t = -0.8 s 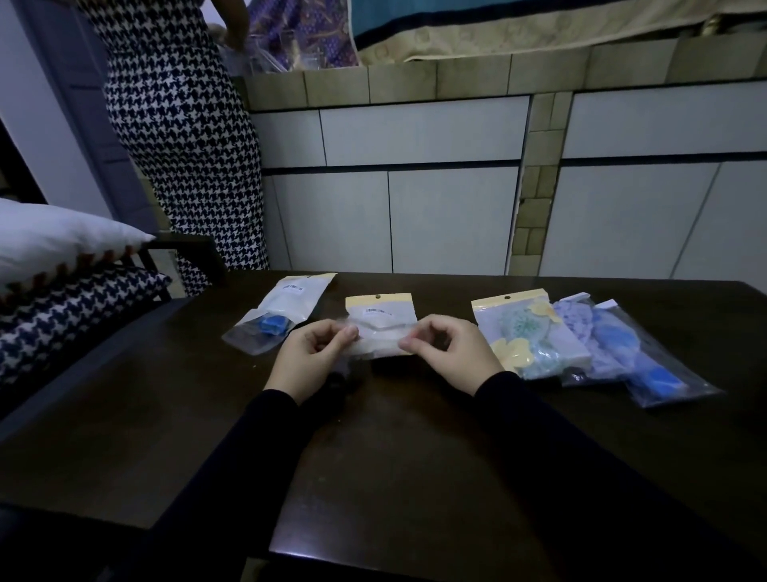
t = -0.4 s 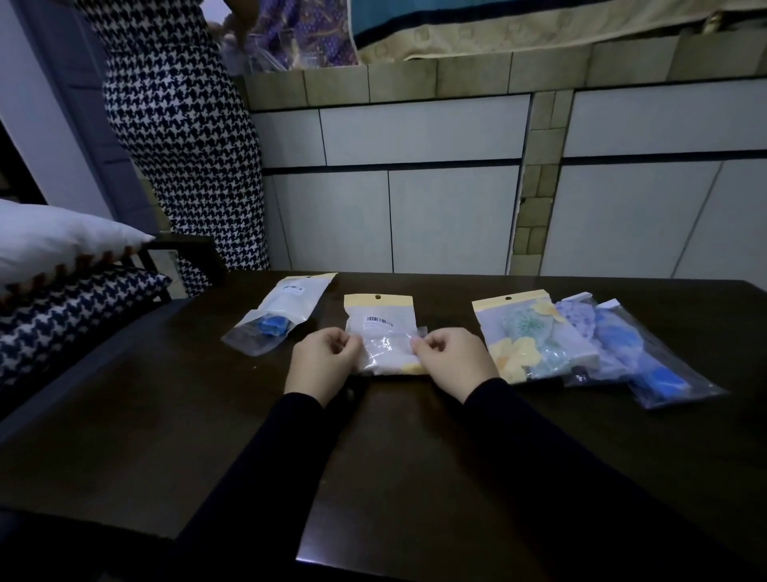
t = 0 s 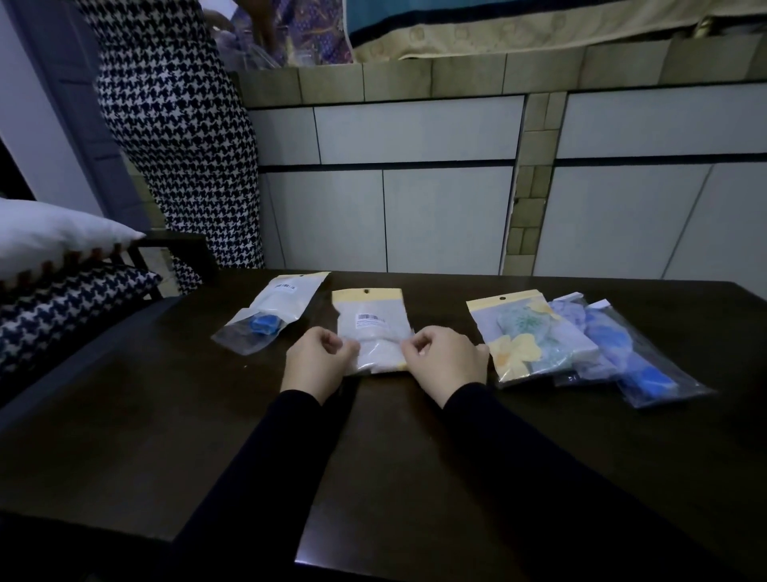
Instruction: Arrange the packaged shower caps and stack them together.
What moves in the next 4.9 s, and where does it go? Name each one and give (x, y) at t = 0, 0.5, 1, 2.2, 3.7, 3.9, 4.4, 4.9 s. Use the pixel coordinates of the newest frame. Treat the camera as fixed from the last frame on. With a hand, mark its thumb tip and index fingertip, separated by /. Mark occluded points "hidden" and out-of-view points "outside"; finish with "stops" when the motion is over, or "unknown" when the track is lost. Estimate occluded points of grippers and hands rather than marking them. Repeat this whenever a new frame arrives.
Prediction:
purple shower cap pack with yellow header: (373, 330) (342, 329) (394, 269) (420, 298) (477, 333) stops
blue shower cap pack with yellow header: (276, 308) (276, 308) (276, 308) (276, 308) (252, 305) (251, 304) (272, 312) (316, 313)
left hand: (356, 337)/(342, 341) (340, 333)/(346, 346) (379, 310)/(380, 292) (426, 354)/(414, 306) (189, 358)/(202, 324) (206, 347)/(216, 329) (272, 343)/(274, 332) (319, 359)/(321, 342)
right hand: (407, 334)/(412, 344) (358, 361)/(366, 346) (421, 298)/(415, 325) (448, 308)/(444, 319) (266, 343)/(257, 311) (260, 342)/(254, 335) (312, 336)/(309, 327) (347, 349)/(342, 344)

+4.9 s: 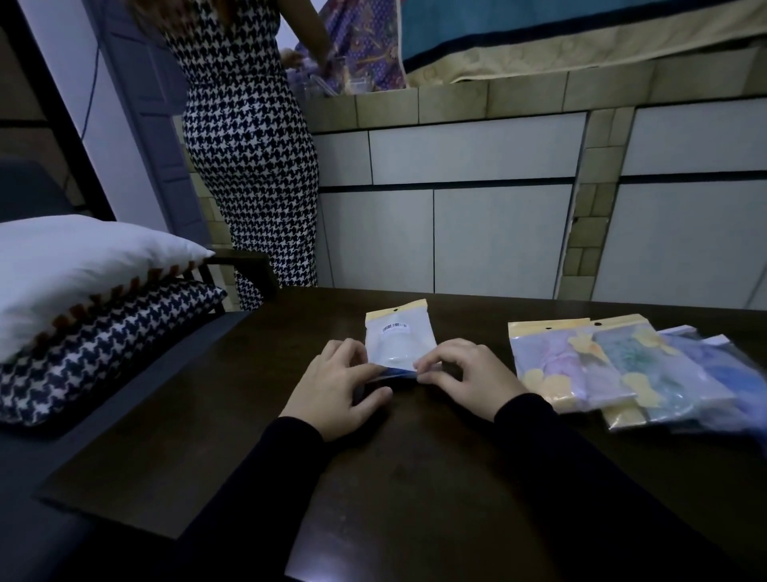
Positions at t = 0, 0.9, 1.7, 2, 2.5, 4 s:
purple shower cap pack with yellow header: (564, 365) (564, 365) (564, 365) (564, 365) (564, 365) (580, 366)
blue shower cap pack with yellow header: (399, 341) (402, 356) (411, 352) (415, 329) (430, 323) (522, 356)
blue cap in clear bag: (745, 384) (745, 384) (745, 384) (745, 384) (745, 384) outside
left hand: (392, 386)/(390, 367) (371, 356)/(372, 374) (395, 361)/(387, 372) (410, 339)/(395, 329) (416, 324)/(432, 325) (572, 390)/(529, 354)
right hand: (418, 375)/(413, 371) (428, 345)/(434, 369) (437, 351)/(430, 341) (431, 340)/(427, 338) (455, 330)/(451, 337) (671, 370)/(694, 365)

